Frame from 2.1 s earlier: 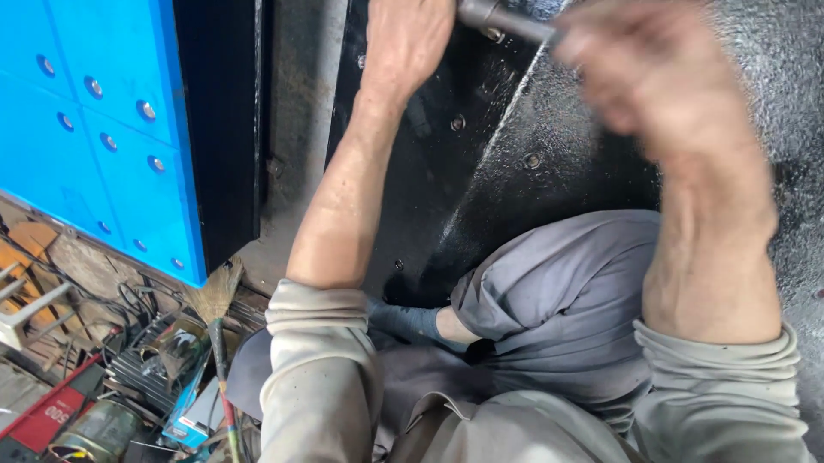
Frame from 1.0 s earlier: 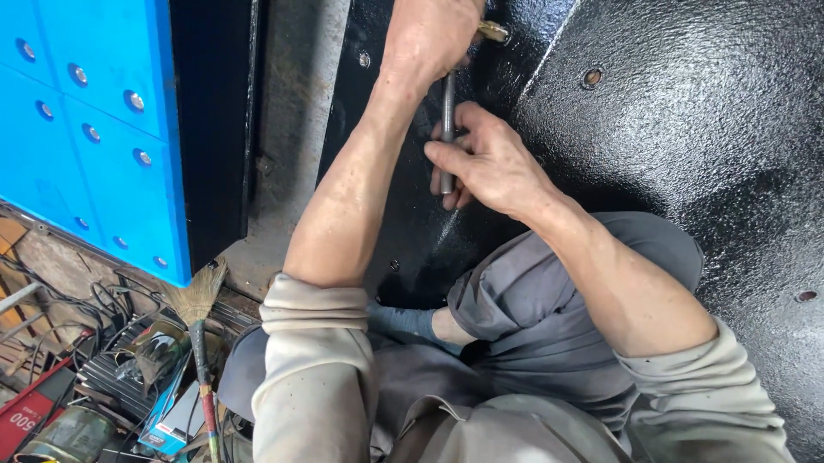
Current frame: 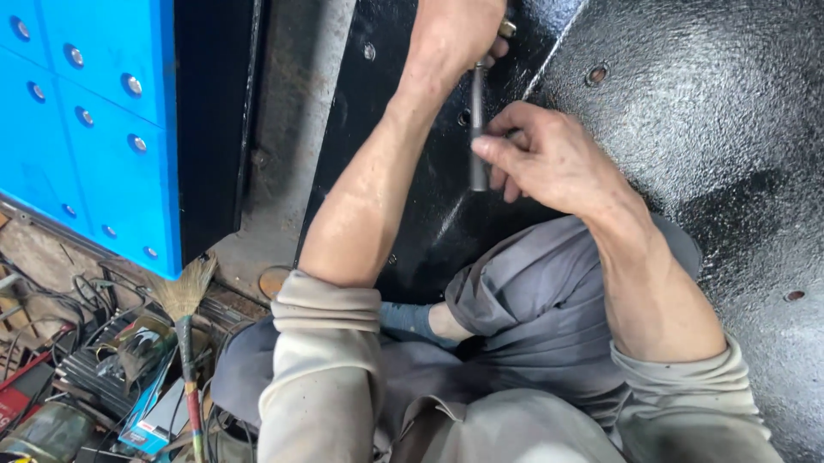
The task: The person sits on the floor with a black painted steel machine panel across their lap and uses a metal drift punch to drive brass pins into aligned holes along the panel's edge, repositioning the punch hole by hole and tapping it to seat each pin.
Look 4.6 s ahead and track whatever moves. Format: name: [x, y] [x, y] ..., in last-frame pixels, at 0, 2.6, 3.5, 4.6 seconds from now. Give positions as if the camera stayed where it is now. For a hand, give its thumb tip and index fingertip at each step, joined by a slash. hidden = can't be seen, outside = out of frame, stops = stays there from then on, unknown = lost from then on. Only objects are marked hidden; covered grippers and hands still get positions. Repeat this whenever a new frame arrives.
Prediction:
steel T-handle tap wrench with brass-colored bit: [478, 28] outside [465, 8] [477, 10]
left hand: outside/[499, 5] outside outside outside
right hand: [480, 142]/[492, 134] outside outside [735, 11]/outside

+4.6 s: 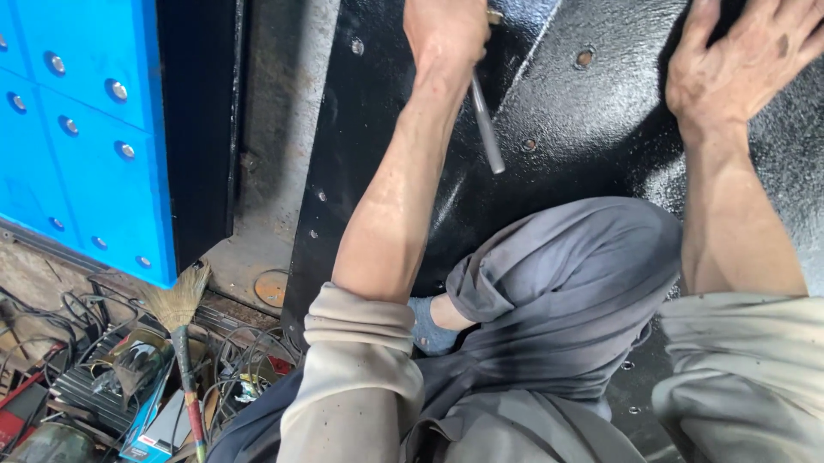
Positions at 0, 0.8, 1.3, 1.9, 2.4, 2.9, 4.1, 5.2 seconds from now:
steel T-handle tap wrench with brass-colored bit: [458, 23] [448, 24] [452, 18] [459, 10] [480, 23] [455, 4] hidden [485, 23]
left hand: outside/[473, 2] [475, 16]/[479, 25] unknown
right hand: [708, 20]/outside [718, 25]/outside [716, 26]/outside [711, 28]/outside [721, 5]/outside [719, 9]/outside [718, 29]/outside [715, 23]/outside

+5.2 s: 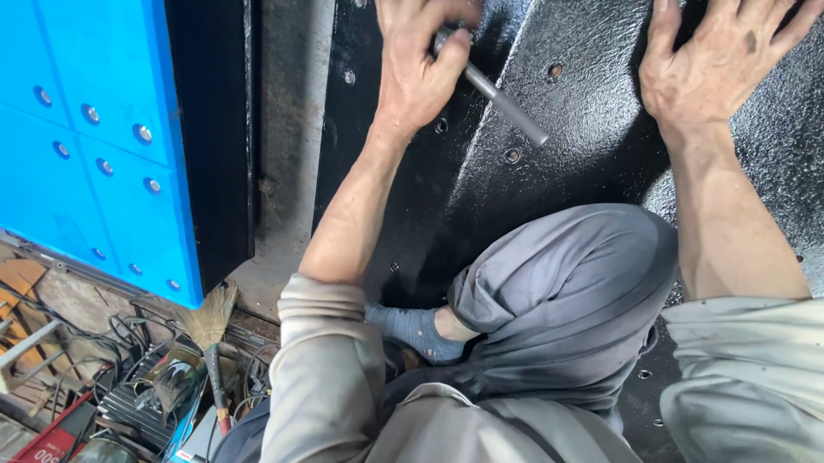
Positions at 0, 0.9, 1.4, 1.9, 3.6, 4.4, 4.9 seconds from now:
steel T-handle tap wrench with brass-colored bit: [442, 41] [427, 24] hidden hidden [420, 26] [413, 6] hidden
left hand: [460, 38]/[455, 27] [444, 21]/[446, 19] outside unknown
right hand: [672, 19]/outside [682, 23]/outside [669, 28]/outside [673, 21]/outside outside outside outside

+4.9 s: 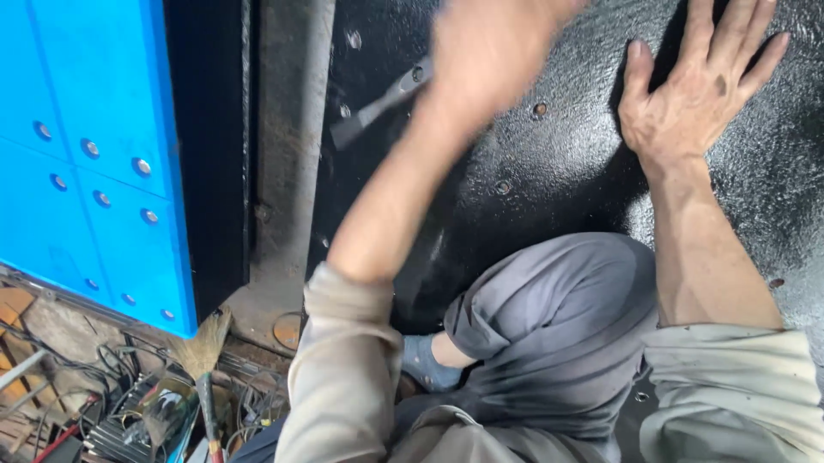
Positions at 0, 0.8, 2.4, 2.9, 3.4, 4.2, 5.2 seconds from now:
steel T-handle tap wrench with brass-colored bit: hidden hidden [421, 69] [421, 76] [421, 85] [402, 91] [403, 80]
right hand: [635, 38]/outside [630, 42]/outside [635, 44]/outside [636, 48]/outside [633, 56]/outside [643, 73]/[687, 26] [641, 72]/[689, 20]

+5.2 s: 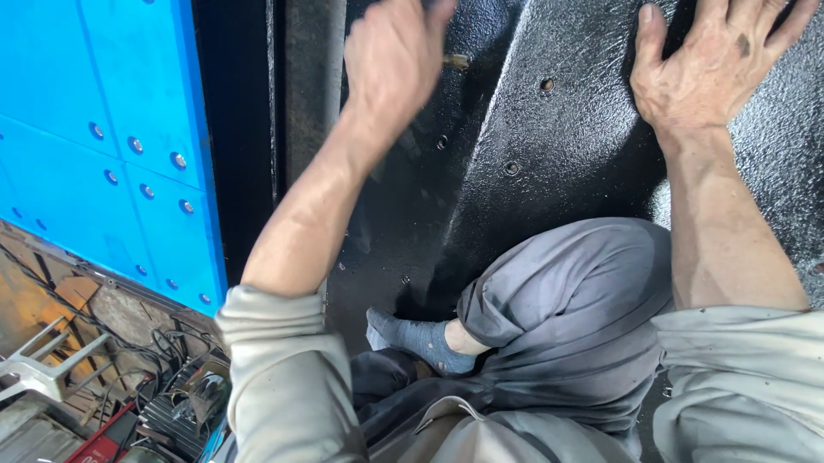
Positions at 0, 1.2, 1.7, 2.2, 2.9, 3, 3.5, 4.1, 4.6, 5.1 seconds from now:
steel T-handle tap wrench with brass-colored bit: [402, 51] [402, 54] [522, 71] [548, 97] [573, 104] [573, 107] [626, 132] [614, 140] [599, 116] [533, 131]
left hand: [441, 10]/[421, 4] [412, 28]/[413, 37] [527, 83]/[521, 59] [540, 107]/[547, 73] [519, 140]/[531, 79] [489, 168]/[468, 117] [489, 214]/[452, 150] [484, 216]/[449, 152] [490, 217]/[449, 157] [542, 222]/[544, 193]
right hand: [656, 28]/outside [666, 25]/outside [679, 24]/[700, 6] unknown

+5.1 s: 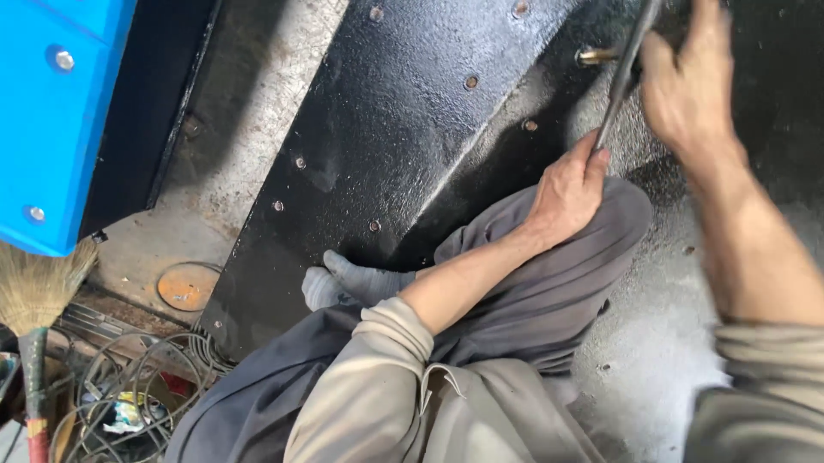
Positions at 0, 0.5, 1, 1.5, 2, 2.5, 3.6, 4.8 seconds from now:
steel T-handle tap wrench with brass-colored bit: [631, 58] [651, 71] [661, 56] [643, 48] [653, 56] [658, 62] [627, 55] [658, 53]
left hand: [603, 156]/[597, 133] [516, 147]/[492, 104] [499, 143]/[471, 91] [498, 134]/[471, 84] stops
right hand: [650, 54]/[665, 12] [645, 81]/[632, 65] [632, 64]/[649, 58] [637, 27]/outside [638, 65]/[635, 47] [647, 80]/[656, 58] [620, 6]/[613, 28] [649, 65]/[648, 58]

